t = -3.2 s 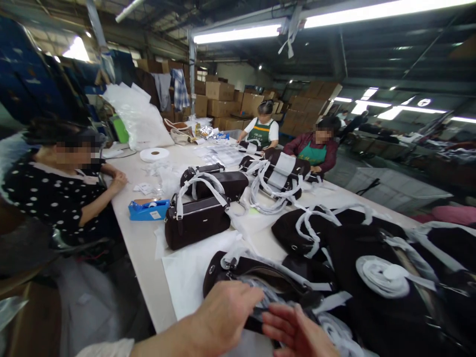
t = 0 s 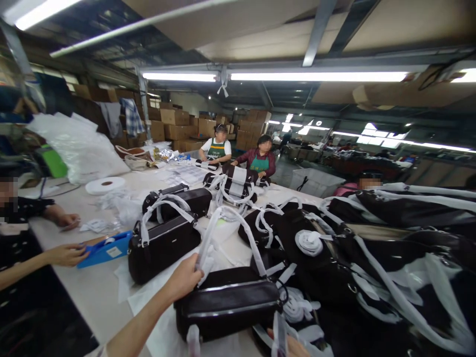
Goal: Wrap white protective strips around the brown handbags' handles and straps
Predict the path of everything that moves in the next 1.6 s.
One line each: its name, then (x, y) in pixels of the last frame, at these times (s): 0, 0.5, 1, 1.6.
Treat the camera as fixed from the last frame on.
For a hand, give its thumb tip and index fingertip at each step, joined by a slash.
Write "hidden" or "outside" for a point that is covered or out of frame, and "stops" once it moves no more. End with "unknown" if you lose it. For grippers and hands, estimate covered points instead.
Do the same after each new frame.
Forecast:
dark brown handbag with white-wrapped handles: (229, 300) (222, 312) (209, 298) (230, 299)
white serrated handle tie strip: hidden (253, 284) (247, 245) (233, 243)

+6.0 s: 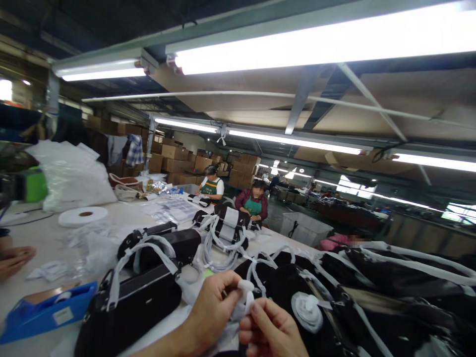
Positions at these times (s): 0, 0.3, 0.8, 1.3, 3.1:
dark brown handbag with white-wrapped handles: (227, 345) (225, 343) hidden hidden outside
white serrated handle tie strip: (245, 293) (242, 289) (240, 293) (243, 291) (215, 241)
left hand: (242, 294)/(245, 300) (236, 291)/(240, 297) (232, 289)/(238, 297) (233, 291)/(243, 295) (208, 265)/(227, 265)
right hand: (250, 305)/(246, 319) (242, 294)/(241, 311) (241, 290)/(241, 310) (244, 288)/(241, 306) (269, 291)/(263, 291)

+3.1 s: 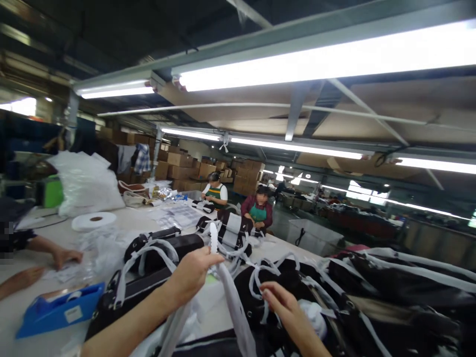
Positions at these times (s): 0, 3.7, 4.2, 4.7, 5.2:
dark brown handbag with white-wrapped handles: (212, 349) outside outside outside outside
white serrated handle tie strip: (214, 240) (287, 344) (285, 315) (279, 322) (286, 327)
left hand: (207, 262)/(225, 262) outside (214, 348)/(208, 354) unknown
right hand: (264, 287)/(260, 289) (325, 347)/(296, 334) outside outside outside

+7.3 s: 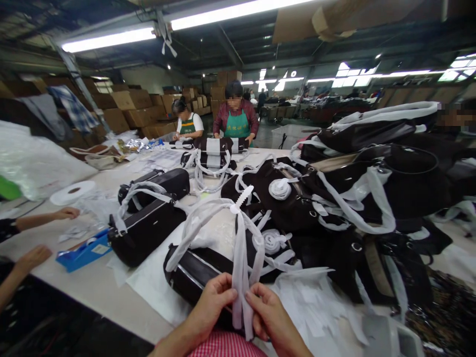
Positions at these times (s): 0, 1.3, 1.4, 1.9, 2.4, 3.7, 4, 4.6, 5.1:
dark brown handbag with white-wrapped handles: (208, 283) (214, 279) (213, 275) (210, 274) (217, 270) (208, 278) (209, 281) (206, 281) (205, 281)
white serrated handle tie strip: (242, 199) (245, 196) (246, 196) (243, 199) (251, 221) (235, 233) (234, 237) (232, 240) (231, 239)
left hand: (240, 295)/(239, 291) (247, 302)/(249, 305) (248, 304)/(249, 308) (247, 302)/(250, 297) (250, 296)/(245, 292) (243, 302)/(245, 312) (243, 316)/(246, 323) stops
right hand: (247, 289)/(251, 302) (244, 262)/(247, 266) (246, 262)/(248, 266) (286, 279)/(279, 273) outside unknown

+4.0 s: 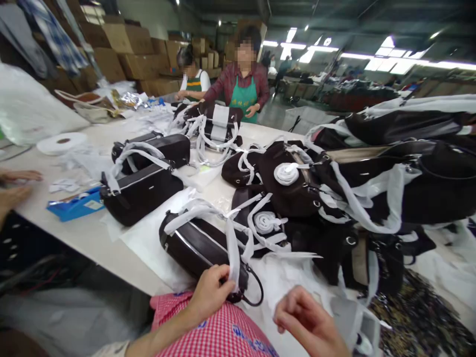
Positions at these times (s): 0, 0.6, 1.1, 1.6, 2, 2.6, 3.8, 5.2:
left hand: (231, 285)/(233, 290) (231, 288)/(234, 289) (232, 286)/(235, 288) (231, 288)/(236, 287) (228, 280)/(229, 289) (231, 285)/(224, 275) (220, 291)/(227, 288) (208, 298)/(207, 302)
right hand: (268, 309)/(278, 311) (236, 279)/(244, 276) (235, 283)/(242, 283) (237, 279)/(243, 284) (239, 281)/(246, 279) (239, 275)/(239, 278) (232, 278)/(227, 281) (222, 279)/(227, 283)

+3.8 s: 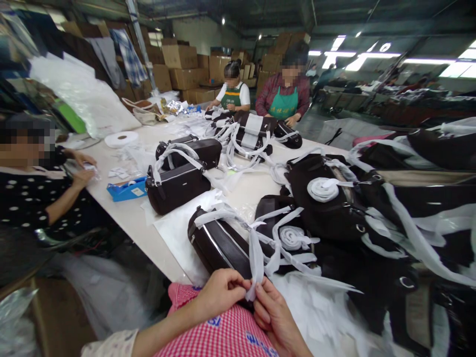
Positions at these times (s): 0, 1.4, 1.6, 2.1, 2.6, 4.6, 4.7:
dark brown handbag with white-wrapped handles: (223, 248) (229, 250) (229, 247) (232, 247) (231, 247) (216, 249) (212, 248)
white serrated handle tie strip: (255, 225) (264, 225) (266, 225) (268, 226) (263, 226) (259, 195) (274, 187)
left hand: (242, 292)/(249, 291) (233, 294)/(232, 298) (249, 284)/(244, 280) (257, 256)/(266, 244) (249, 286)/(250, 290) (209, 214)/(218, 198) (206, 207)/(218, 195)
right hand: (257, 283)/(250, 285) (248, 280)/(250, 287) (247, 280)/(250, 287) (250, 278)/(251, 290) (256, 274)/(249, 287) unknown

